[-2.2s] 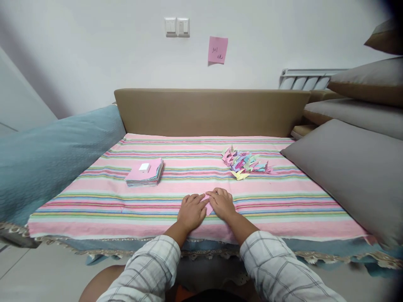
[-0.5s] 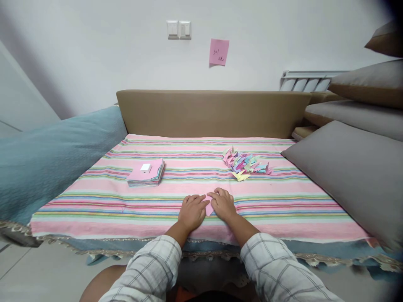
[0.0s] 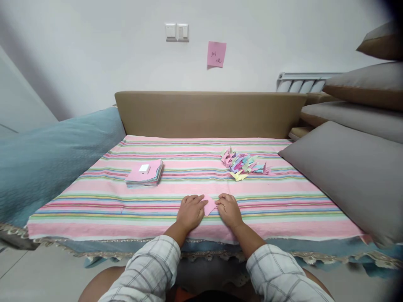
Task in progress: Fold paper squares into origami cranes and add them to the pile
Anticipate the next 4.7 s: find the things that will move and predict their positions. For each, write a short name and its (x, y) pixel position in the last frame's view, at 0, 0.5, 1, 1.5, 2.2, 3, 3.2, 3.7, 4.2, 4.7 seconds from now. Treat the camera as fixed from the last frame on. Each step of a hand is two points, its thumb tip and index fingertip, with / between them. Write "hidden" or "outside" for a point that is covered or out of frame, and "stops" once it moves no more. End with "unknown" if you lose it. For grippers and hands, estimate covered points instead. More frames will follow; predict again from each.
pink folded origami paper: (209, 206) (207, 206) (205, 205) (206, 204) (204, 201) (202, 205) stops
left hand: (202, 208)/(209, 202) (201, 208)/(208, 201) (192, 206)/(196, 197) (209, 220)/(206, 209) (193, 204)/(198, 203) (192, 205)/(193, 195) (193, 203)/(192, 197) (196, 204)/(198, 205) stops
right hand: (222, 204)/(214, 204) (217, 210)/(209, 208) (217, 210)/(209, 207) (217, 207)/(211, 202) (215, 198)/(211, 195) (212, 204)/(209, 203) (211, 205)/(208, 205) (209, 203)/(206, 200) (208, 204)/(206, 200) (207, 206)/(204, 202)

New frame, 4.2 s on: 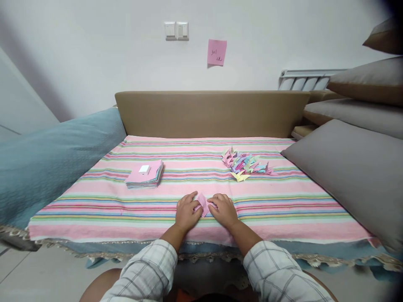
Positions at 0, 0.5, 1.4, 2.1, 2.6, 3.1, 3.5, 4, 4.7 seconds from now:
left hand: (200, 209)/(202, 208) (198, 208)/(201, 208) (202, 211)/(203, 202) (203, 212)/(203, 204) (204, 212)/(203, 205) (206, 217)/(204, 206) (207, 221)/(204, 205) (203, 212)/(204, 205) (204, 210)/(205, 206)
right hand: (209, 205)/(207, 201) (208, 207)/(205, 203) (208, 210)/(205, 207) (208, 212)/(205, 207) (204, 214)/(204, 207) (209, 209)/(206, 207) (210, 210)/(206, 206) (209, 209)/(207, 208) (209, 205)/(213, 209)

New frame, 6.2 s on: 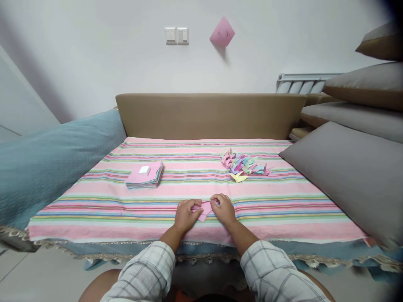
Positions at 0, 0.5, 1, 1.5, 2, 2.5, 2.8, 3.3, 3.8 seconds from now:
left hand: (201, 209)/(201, 206) (196, 206)/(197, 202) (193, 209)/(198, 208) (204, 213)/(206, 203) (205, 214)/(207, 206) (201, 214)/(208, 213) stops
right hand: (213, 202)/(211, 200) (210, 203)/(209, 202) (213, 203)/(209, 201) (212, 203)/(209, 201) (217, 205)/(212, 200) (219, 205)/(213, 199) (224, 204)/(217, 198) (216, 206)/(216, 194) (216, 217)/(210, 216)

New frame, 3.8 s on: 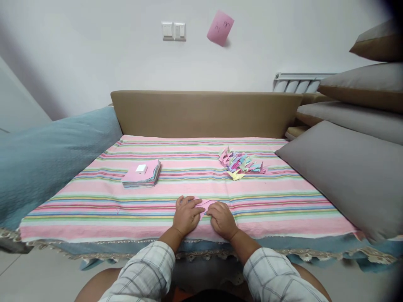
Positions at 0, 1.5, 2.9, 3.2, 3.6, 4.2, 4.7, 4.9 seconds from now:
left hand: (199, 212)/(206, 211) (188, 209)/(189, 210) (202, 215)/(205, 209) (202, 215)/(206, 206) (202, 215)/(206, 206) stops
right hand: (214, 215)/(207, 213) (208, 220)/(201, 214) (211, 212)/(206, 208) (211, 212)/(206, 207) (213, 211)/(209, 207) (218, 207)/(214, 205) (204, 215)/(204, 201) (206, 212)/(206, 201)

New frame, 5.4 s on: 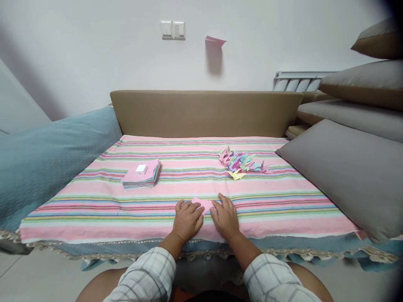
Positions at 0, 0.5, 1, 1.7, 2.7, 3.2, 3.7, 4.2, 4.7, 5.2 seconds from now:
left hand: (202, 215)/(206, 210) (202, 215)/(206, 210) (197, 211)/(199, 202) (192, 202)/(194, 203) (185, 206)/(189, 207) (187, 207)/(192, 203) (200, 212)/(206, 199) (201, 212)/(207, 200) (202, 212)/(208, 200) (208, 216)/(211, 202)
right hand: (213, 208)/(212, 201) (216, 207)/(214, 198) (204, 213)/(200, 203) (206, 206)/(200, 199) (207, 206)/(201, 201) (206, 206)/(201, 201) (214, 197)/(210, 194) (213, 190)/(213, 198) stops

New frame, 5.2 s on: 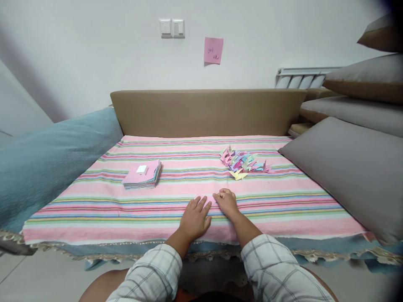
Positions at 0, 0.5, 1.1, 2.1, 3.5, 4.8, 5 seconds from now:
pink folded origami paper: (211, 202) (211, 202) (211, 202) (213, 203) (203, 205) (208, 201) (210, 202)
left hand: (210, 217)/(213, 203) (210, 217)/(213, 203) (210, 218)/(212, 204) (210, 217)/(212, 202) (202, 225)/(203, 208) (207, 223)/(208, 208) (207, 223)/(208, 207)
right hand: (214, 193)/(215, 200) (214, 192)/(215, 199) (214, 195)/(216, 199) (220, 196)/(215, 192) (208, 206)/(203, 195) (218, 201)/(216, 189) (223, 199)/(221, 188)

